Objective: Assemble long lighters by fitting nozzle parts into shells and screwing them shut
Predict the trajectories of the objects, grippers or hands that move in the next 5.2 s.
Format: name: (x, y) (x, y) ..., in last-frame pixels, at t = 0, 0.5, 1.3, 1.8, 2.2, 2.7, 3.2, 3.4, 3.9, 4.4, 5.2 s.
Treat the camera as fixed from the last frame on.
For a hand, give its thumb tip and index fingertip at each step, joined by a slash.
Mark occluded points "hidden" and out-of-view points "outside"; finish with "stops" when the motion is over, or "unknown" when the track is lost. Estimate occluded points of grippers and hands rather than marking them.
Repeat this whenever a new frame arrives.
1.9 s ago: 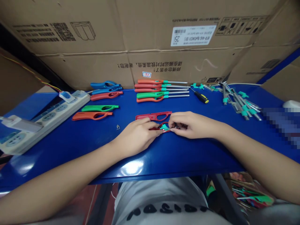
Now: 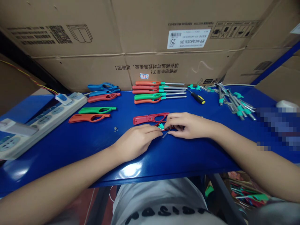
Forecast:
small silver metal clipper: hidden hidden hidden hidden hidden hidden hidden (221, 86) (205, 82) (162, 125) (163, 130)
left hand: (153, 136)/(164, 135) (155, 137)/(164, 137) (152, 135)/(163, 134) (152, 134)/(161, 133) (153, 133)/(160, 129) (152, 131)/(161, 124) (152, 131)/(161, 126) (152, 132)/(161, 127) (149, 133)/(159, 127) (162, 133)/(164, 118) (163, 135)/(166, 133)
right hand: (171, 133)/(166, 132) (170, 133)/(164, 133) (171, 132)/(163, 132) (171, 133)/(165, 132) (171, 133)/(164, 132) (217, 90)/(213, 84) (214, 94)/(218, 91) (214, 94)/(218, 92) (199, 86)/(202, 85) (162, 131)/(160, 125) (168, 130)/(164, 131)

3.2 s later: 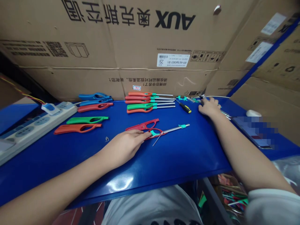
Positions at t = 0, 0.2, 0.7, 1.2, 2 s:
open red lighter body with metal nozzle and green trigger: (153, 134) (153, 134) (153, 136) (147, 138) (149, 137)
small silver metal clipper: hidden (203, 98) (189, 95) (153, 134) (154, 138)
left hand: (144, 140)/(153, 135) (144, 140)/(153, 136) (142, 142)/(151, 135) (153, 142)/(155, 127) (155, 143)/(157, 141)
right hand: (199, 105)/(201, 102) (199, 104)/(202, 103) (185, 98)/(187, 97) (154, 139)/(152, 134) (159, 138)/(155, 140)

